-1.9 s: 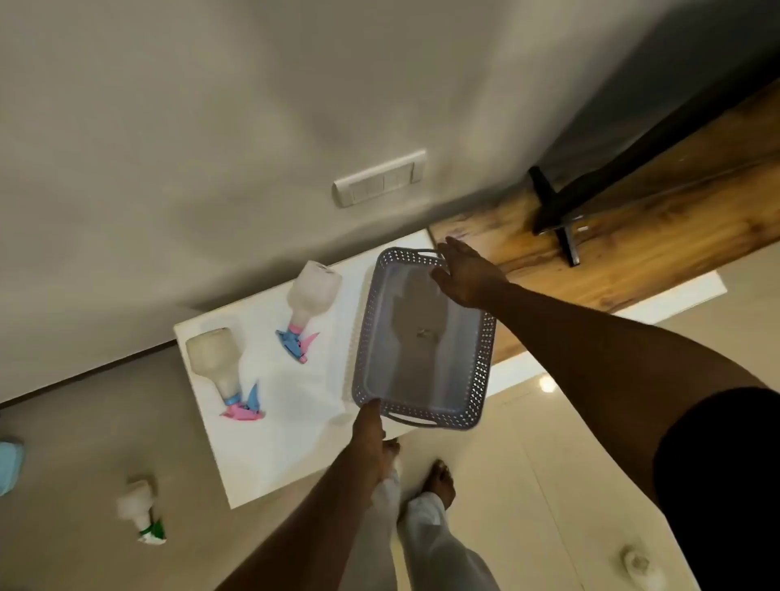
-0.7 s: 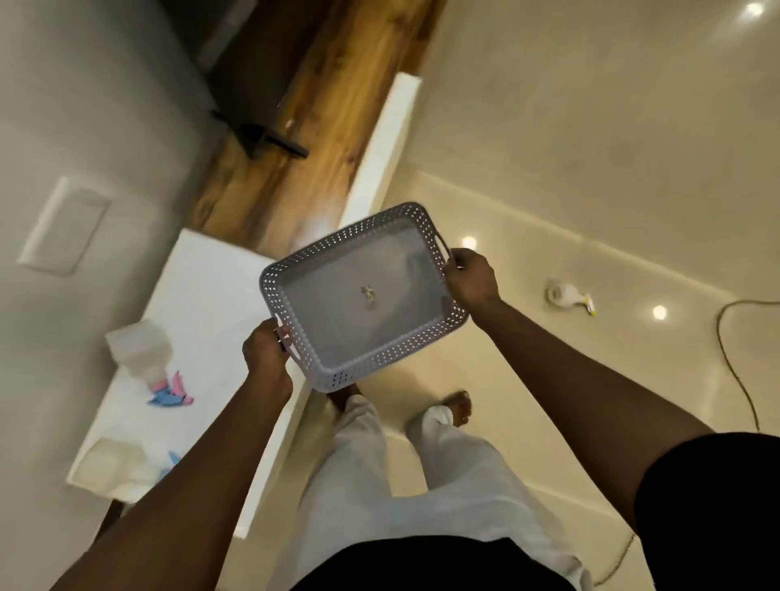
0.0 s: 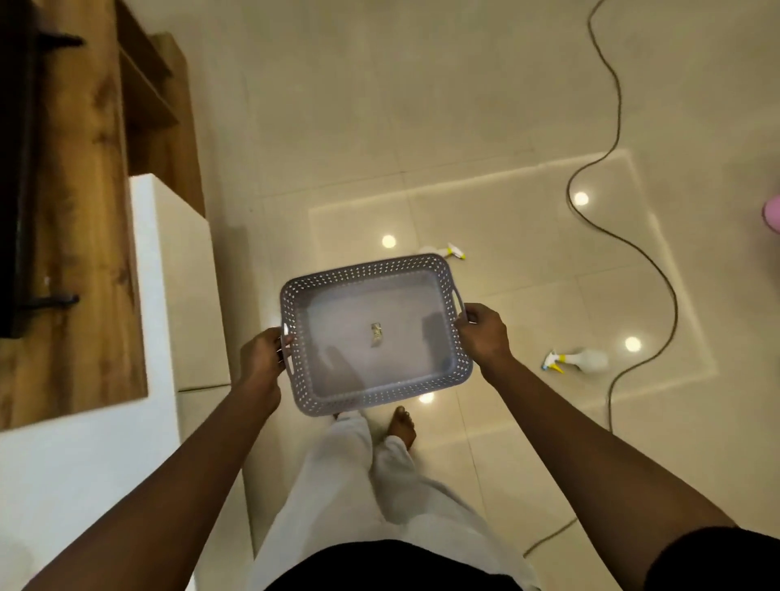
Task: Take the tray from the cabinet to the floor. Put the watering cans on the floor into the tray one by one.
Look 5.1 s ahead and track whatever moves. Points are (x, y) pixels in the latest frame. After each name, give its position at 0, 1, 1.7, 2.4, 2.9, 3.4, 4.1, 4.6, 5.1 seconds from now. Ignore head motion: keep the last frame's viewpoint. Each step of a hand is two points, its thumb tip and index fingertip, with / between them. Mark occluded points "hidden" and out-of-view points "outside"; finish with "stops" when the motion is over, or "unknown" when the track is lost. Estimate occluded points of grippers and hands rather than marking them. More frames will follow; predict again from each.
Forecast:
gray perforated plastic tray: (375, 334) (469, 319) (465, 329) stops
white spray bottle with yellow nozzle: (436, 252) (436, 252) (436, 252) (436, 252) (431, 263) (448, 281) (442, 321) stops
left hand: (283, 337)/(294, 335) (428, 317)/(430, 321) (431, 327)/(434, 328) (423, 251)/(413, 243) (384, 330)/(377, 331) (444, 282)/(440, 275) (440, 332)/(439, 323) (441, 332)/(436, 321) (480, 344)/(476, 339)
right hand: (462, 324)/(453, 321) (522, 320)/(520, 317) (510, 333)/(507, 329) (469, 280)/(469, 278) (438, 260)/(434, 265) (454, 282)/(457, 279) (450, 333)/(453, 314) (448, 332)/(451, 313) (492, 346)/(495, 334)

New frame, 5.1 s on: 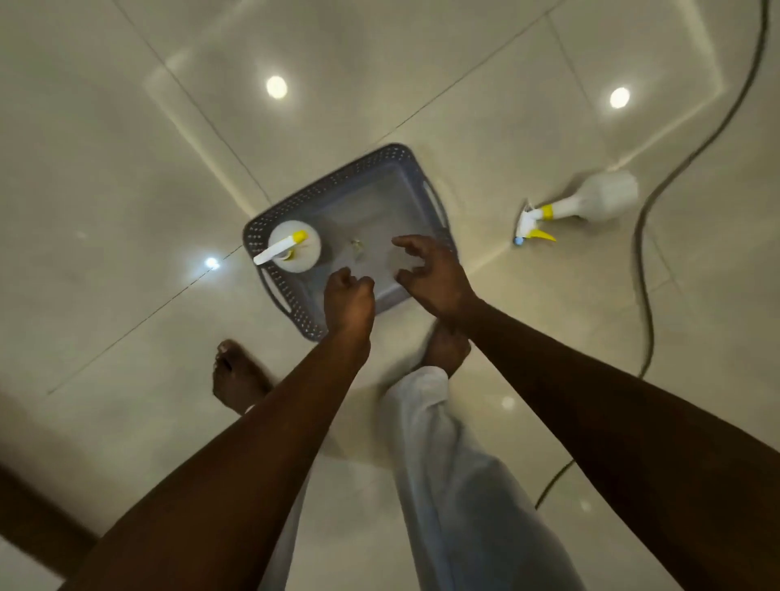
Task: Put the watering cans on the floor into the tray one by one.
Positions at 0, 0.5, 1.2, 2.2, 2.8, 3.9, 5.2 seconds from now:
white spray bottle with yellow trigger and blue tip: (595, 199) (584, 205) (580, 208) (344, 282) (324, 298) (318, 297) (318, 297)
left hand: (368, 282)/(362, 270) (549, 252)/(556, 253) (589, 220)/(583, 226) (327, 296)/(321, 280) (304, 309)/(313, 301) (165, 323)/(181, 306) outside
right hand: (396, 274)/(396, 241) (592, 207)/(589, 189) (585, 191)/(606, 177) (362, 276)/(350, 254) (343, 296)/(328, 271) (296, 283)/(283, 261) outside

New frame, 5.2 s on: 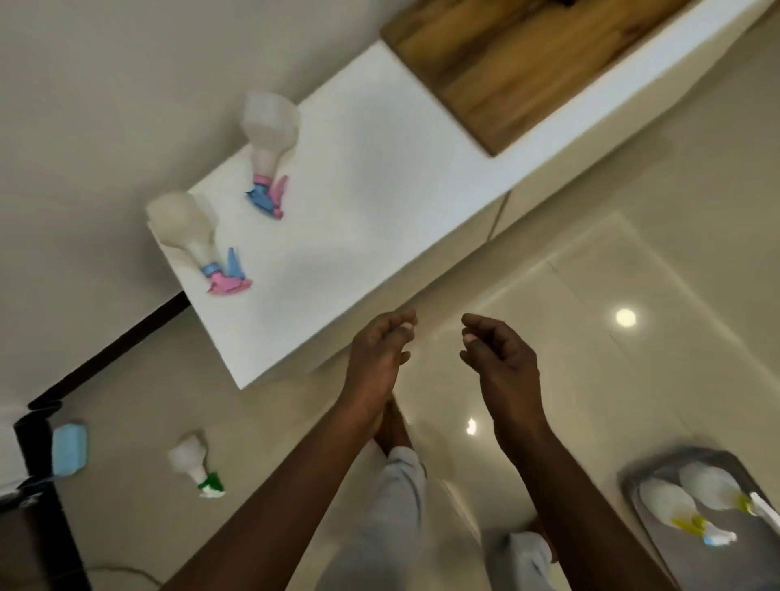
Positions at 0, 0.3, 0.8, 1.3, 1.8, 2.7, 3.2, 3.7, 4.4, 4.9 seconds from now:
spray bottle with pink head and blue trigger: (190, 232) (190, 232) (190, 232) (193, 225) (250, 221) (709, 482) outside outside (762, 548) outside
left hand: (408, 327)/(416, 314) (270, 275)/(276, 261) (137, 252)/(126, 247) (170, 222)/(161, 213) (220, 207)/(237, 216) (664, 437)/(665, 436) outside outside/(779, 586) (738, 546)/(731, 527) (752, 582)/(739, 567)
right hand: (471, 340)/(466, 319) (358, 274)/(349, 254) (211, 218)/(209, 200) (185, 212)/(200, 185) (256, 198)/(270, 183) (746, 472)/(732, 447) unknown

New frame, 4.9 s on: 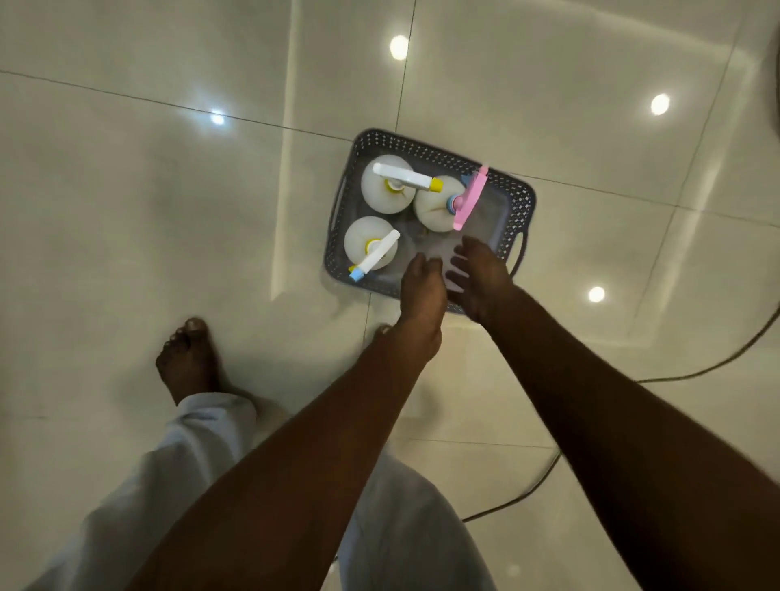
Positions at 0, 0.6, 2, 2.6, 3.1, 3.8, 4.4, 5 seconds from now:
left hand: (437, 260)/(434, 250) outside unknown
right hand: (456, 238)/(445, 248) outside unknown

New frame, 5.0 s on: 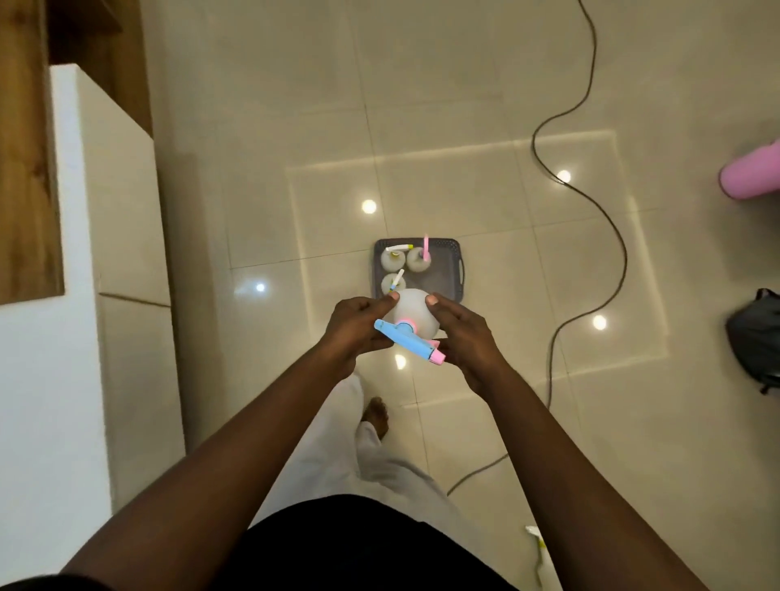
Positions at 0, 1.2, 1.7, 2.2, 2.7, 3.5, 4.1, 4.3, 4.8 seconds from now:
spray bottle with blue head and pink trigger: (413, 317) (439, 274) (425, 283) (420, 283) stops
left hand: (398, 295)/(388, 318) (429, 273)/(428, 277) (420, 284)/(417, 291) (415, 287)/(413, 291) (420, 297)/(418, 298) (366, 344)/(364, 335) outside outside outside
right hand: (429, 300)/(424, 299) (445, 266)/(444, 267) (426, 275)/(426, 278) (427, 278)/(425, 283) (444, 285)/(440, 289) (391, 309)/(380, 310) outside/(357, 589) outside outside

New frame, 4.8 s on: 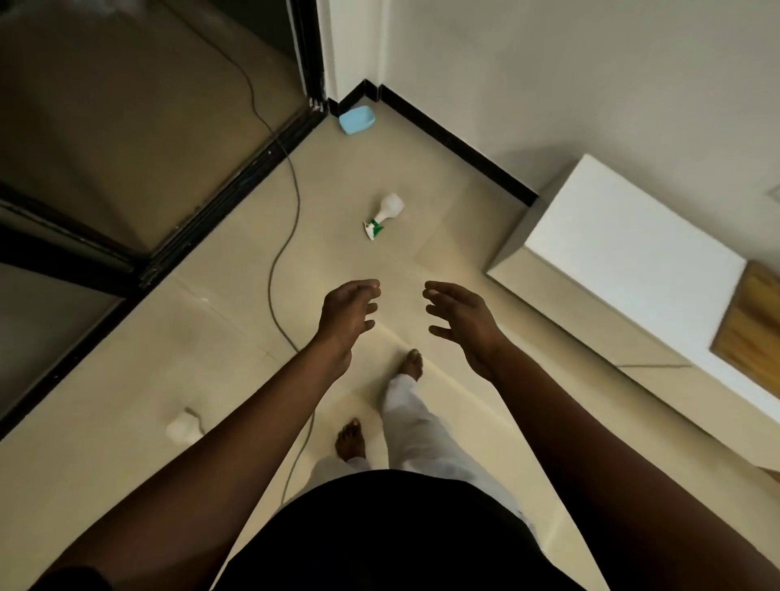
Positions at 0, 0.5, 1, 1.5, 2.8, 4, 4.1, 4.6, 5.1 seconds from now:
white spray bottle with green trigger: (386, 211) (386, 211) (386, 211) (386, 211) (344, 188) (380, 439) (391, 461) (440, 573) outside
left hand: (375, 291)/(382, 286) (369, 190)/(374, 185) (371, 159)/(372, 157) (380, 193)/(383, 198) (346, 190)/(336, 193) (400, 451)/(390, 467) (412, 475)/(403, 489) (465, 589)/outside outside
right hand: (431, 294)/(425, 287) (414, 169)/(408, 172) (393, 125)/(391, 127) (382, 178)/(379, 178) (340, 170)/(335, 171) (372, 439)/(351, 452) (381, 466)/(362, 480) outside outside

